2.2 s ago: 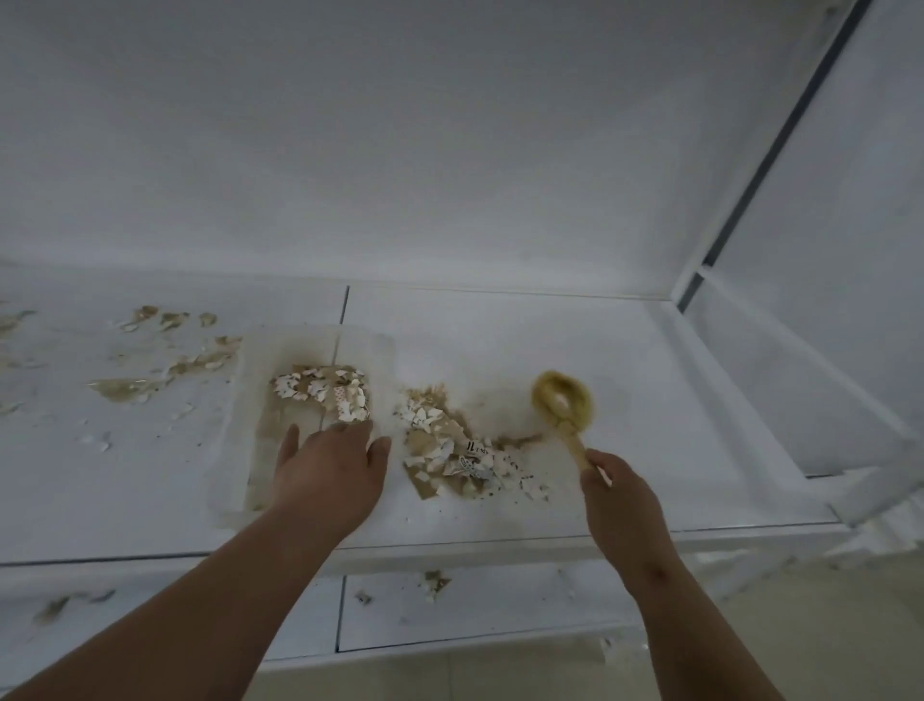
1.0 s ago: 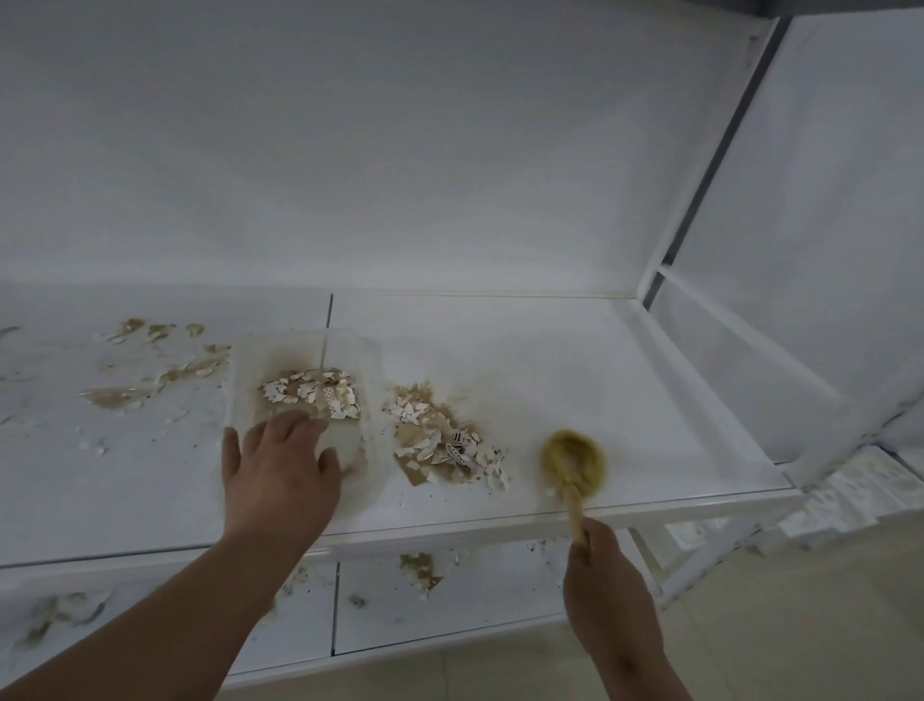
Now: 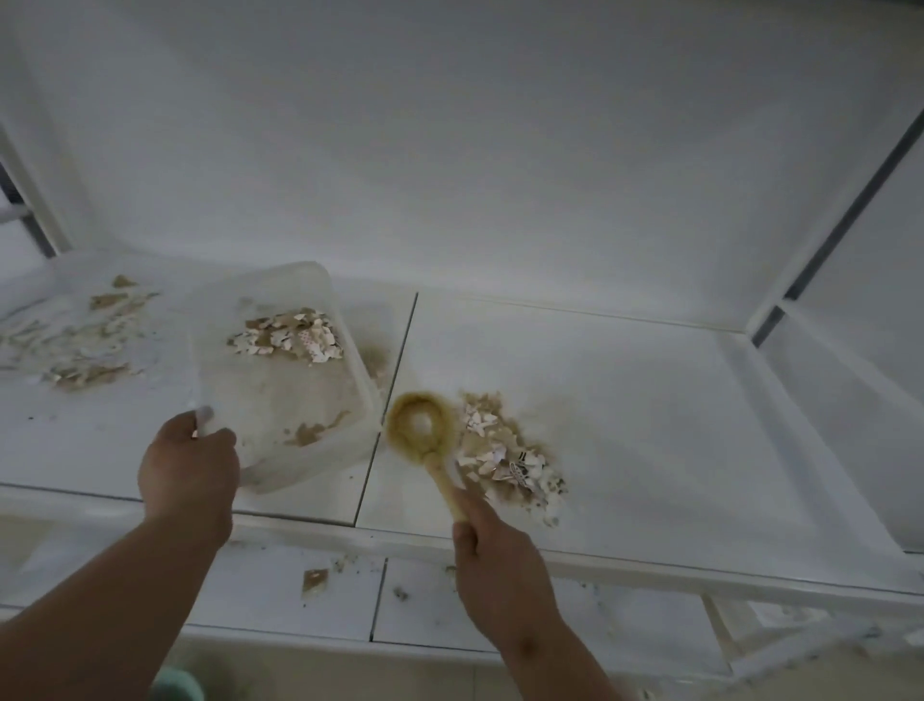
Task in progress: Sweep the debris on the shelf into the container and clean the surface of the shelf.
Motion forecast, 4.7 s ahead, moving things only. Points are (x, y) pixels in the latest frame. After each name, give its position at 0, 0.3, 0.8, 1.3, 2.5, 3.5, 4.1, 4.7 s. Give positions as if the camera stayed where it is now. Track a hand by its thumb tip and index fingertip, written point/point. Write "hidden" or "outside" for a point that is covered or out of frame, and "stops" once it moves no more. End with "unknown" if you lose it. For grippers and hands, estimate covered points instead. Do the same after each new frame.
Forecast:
clear plastic container: (284, 373) (261, 406) (293, 406) (305, 407) (308, 502) (343, 652) outside (507, 671)
round wooden-handled brush: (433, 455) (440, 455) (454, 428) (463, 441) (531, 516) (659, 607) (675, 604) (643, 498)
left hand: (231, 432)/(217, 408) (198, 457)/(190, 440) (217, 454)/(209, 430) (235, 462)/(228, 440) (243, 591)/(233, 555) outside/(221, 695) outside (437, 690)/(433, 684)
right hand: (460, 516)/(447, 471) (462, 499)/(448, 457) (468, 468)/(458, 443) (487, 490)/(469, 447) (580, 569)/(547, 531) (696, 698)/(673, 642) (700, 676)/(681, 624) (663, 552)/(651, 519)

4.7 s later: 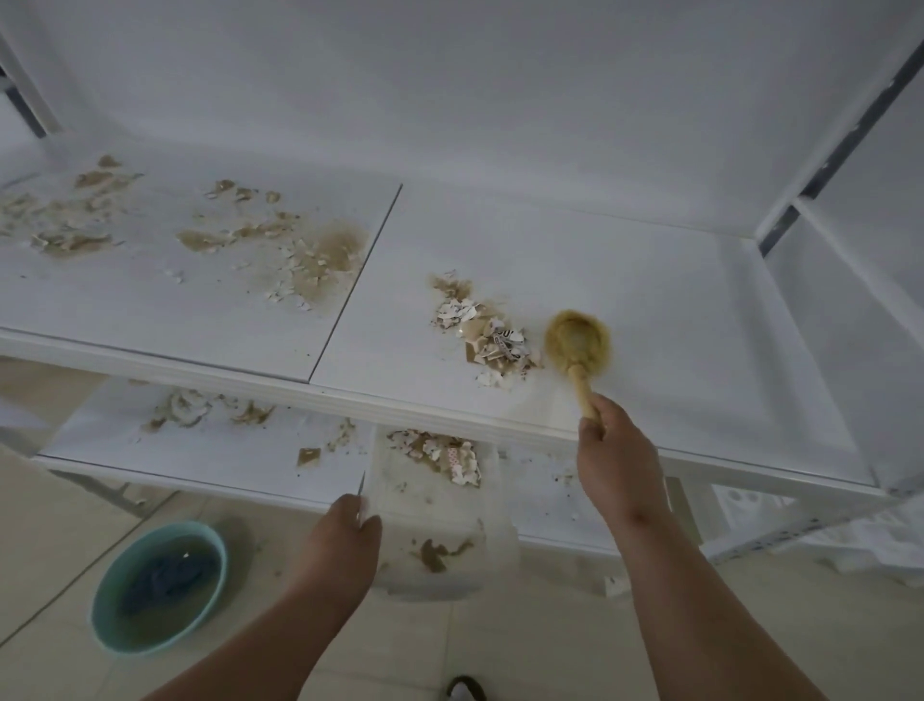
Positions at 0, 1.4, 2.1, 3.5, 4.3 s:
clear plastic container: (436, 509) (449, 481) (437, 472) (400, 476) (425, 483)
round wooden-handled brush: (580, 370) (509, 441) (508, 367) (467, 395) (532, 392)
left hand: (370, 515)/(369, 512) (419, 496)/(401, 489) (407, 484)/(390, 484) (369, 505)/(350, 502) (391, 508)/(373, 501)
right hand: (589, 416)/(588, 392) (548, 506)/(529, 466) (536, 412)/(524, 394) (497, 453)/(483, 433) (554, 446)/(543, 424)

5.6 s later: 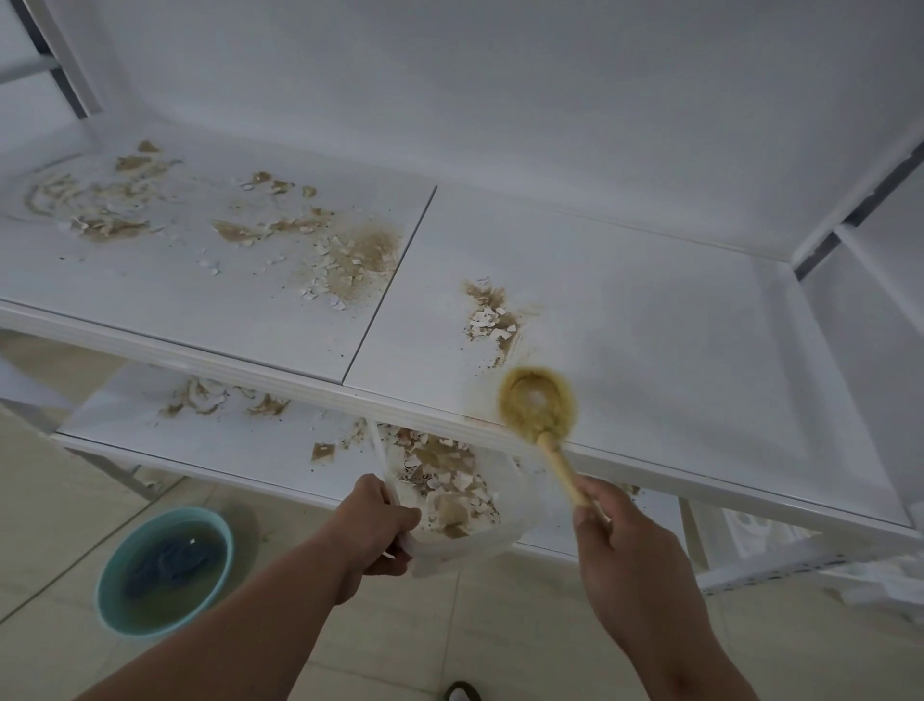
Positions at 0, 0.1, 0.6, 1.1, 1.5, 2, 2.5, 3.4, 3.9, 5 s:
clear plastic container: (452, 494) (454, 494) (455, 489) (459, 473) (459, 466) (467, 472) (475, 475) (484, 487) (471, 488) (445, 485)
round wooden-handled brush: (547, 438) (528, 449) (516, 409) (544, 278) (497, 284) (549, 297) (521, 371) (563, 383) (544, 388) (474, 426)
left hand: (415, 515)/(395, 508) (414, 516)/(396, 508) (414, 502)/(397, 494) (413, 484)/(400, 476) (415, 475)/(402, 466) (425, 476)/(410, 470) (431, 481)/(414, 475) (442, 500)/(426, 492) (424, 503)/(410, 493) (404, 500)/(387, 493)
right hand: (573, 502)/(560, 470) (553, 514)/(543, 478) (561, 480)/(541, 458) (563, 312)/(556, 302) (518, 311)/(505, 306) (585, 322)/(573, 320) (573, 402)/(550, 400) (590, 418)/(575, 387) (581, 427)/(562, 403) (507, 467)/(490, 416)

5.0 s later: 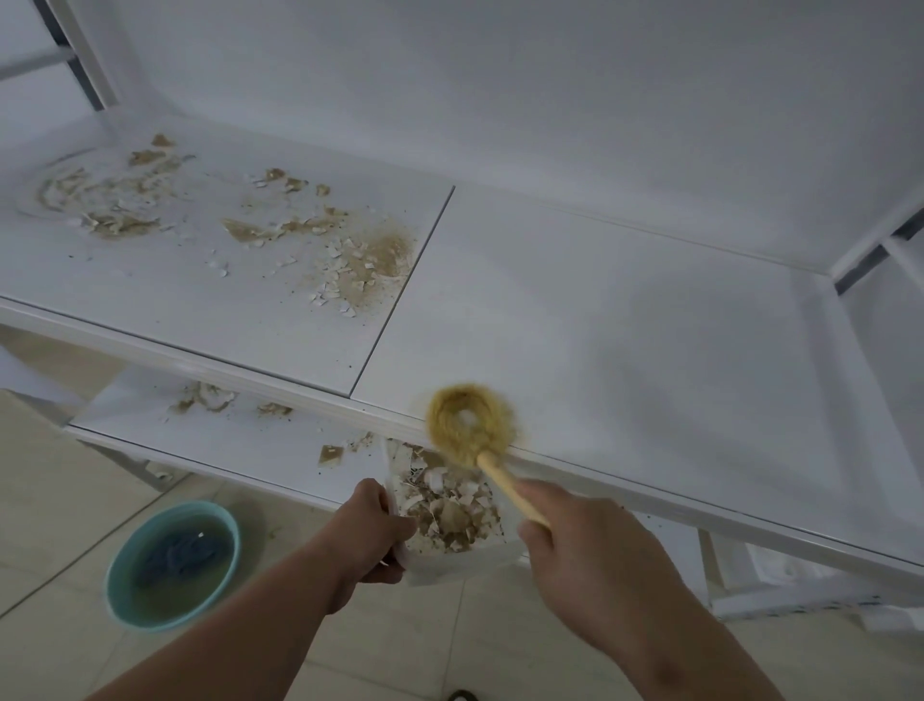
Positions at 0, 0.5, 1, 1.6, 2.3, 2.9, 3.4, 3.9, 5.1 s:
clear plastic container: (453, 509) (467, 519) (459, 522) (461, 526) (484, 537) (415, 525) (326, 496) (243, 517) (228, 305)
round wooden-handled brush: (487, 455) (519, 454) (504, 472) (508, 492) (570, 490) (434, 489) (376, 440) (212, 470) (272, 281)
left hand: (410, 524)/(393, 514) (423, 537)/(405, 528) (420, 547)/(403, 535) (423, 553)/(410, 537) (444, 565)/(429, 551) (382, 557)/(368, 542) (297, 556)/(281, 546) (201, 581)/(186, 570) (143, 365)/(136, 351)
right hand: (521, 504)/(505, 445) (547, 507)/(540, 456) (534, 529)/(525, 467) (552, 552)/(544, 482) (592, 560)/(587, 501) (471, 557)/(464, 490) (398, 511)/(394, 452) (246, 547)/(242, 481) (289, 389)/(289, 333)

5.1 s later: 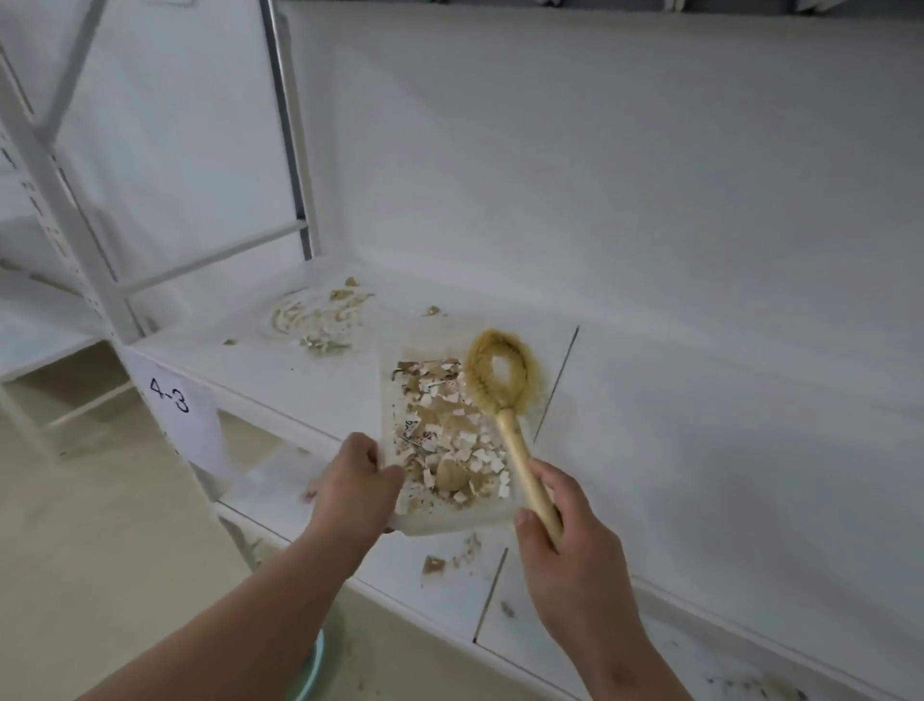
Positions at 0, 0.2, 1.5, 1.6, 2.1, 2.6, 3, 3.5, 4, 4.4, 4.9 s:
clear plastic container: (449, 428) (541, 418) (677, 438) stops
round wooden-handled brush: (510, 419) (587, 393) (487, 398) (486, 387) (482, 408) (513, 448) (444, 448) (468, 402) (493, 378) (481, 368) (476, 359)
left hand: (389, 470)/(386, 458) (487, 438)/(486, 430) (400, 388)/(409, 388) (401, 386)/(411, 387) (395, 389)/(410, 389) (386, 418)/(400, 408) (378, 412)/(392, 402) (363, 380)/(379, 373) (379, 366)/(389, 356) (385, 359)/(389, 345) (379, 357)/(379, 342)
right hand: (517, 509)/(518, 462) (596, 469)/(597, 431) (482, 432)/(494, 409) (482, 421)/(494, 397) (476, 448)/(490, 417) (498, 503)/(518, 446) (431, 496)/(454, 446) (454, 446)/(469, 429) (486, 412)/(495, 401) (485, 394)/(491, 382) (484, 384)/(489, 372)

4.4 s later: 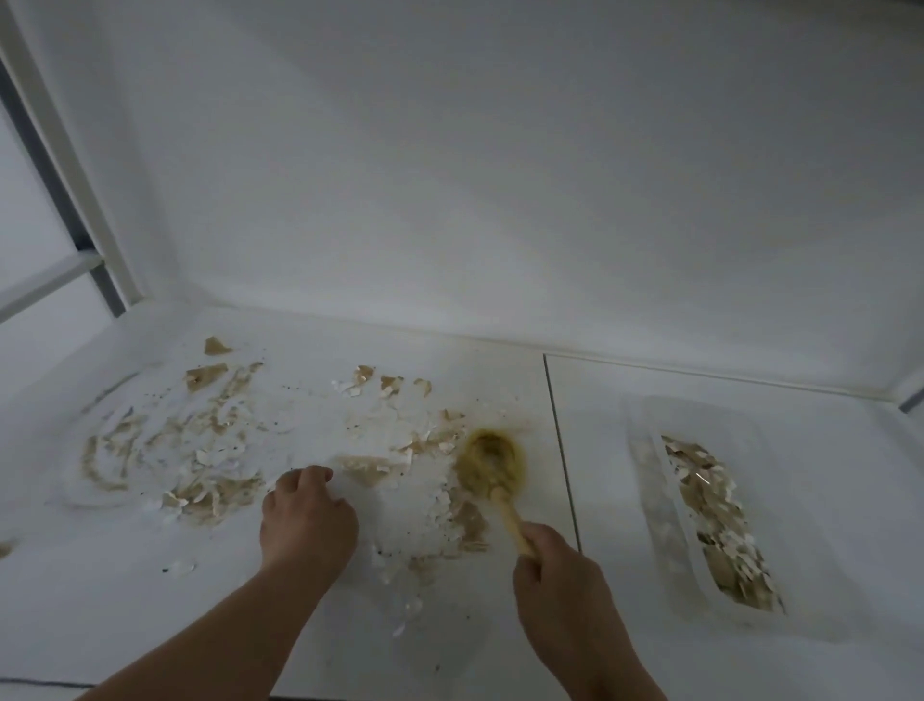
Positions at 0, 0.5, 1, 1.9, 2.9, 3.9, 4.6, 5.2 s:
round wooden-handled brush: (500, 493) (481, 474) (465, 453) (497, 401) (506, 360) (439, 413) outside outside
left hand: (329, 500)/(324, 465) (317, 501)/(305, 465) (304, 495)/(296, 454) (287, 471)/(299, 461) (281, 472)/(294, 471) (231, 492)/(247, 490) outside outside
right hand: (527, 544)/(516, 509) (513, 519)/(503, 487) (501, 495)/(489, 467) (511, 444)/(508, 425) (514, 388)/(512, 381) (458, 443)/(454, 432) outside outside

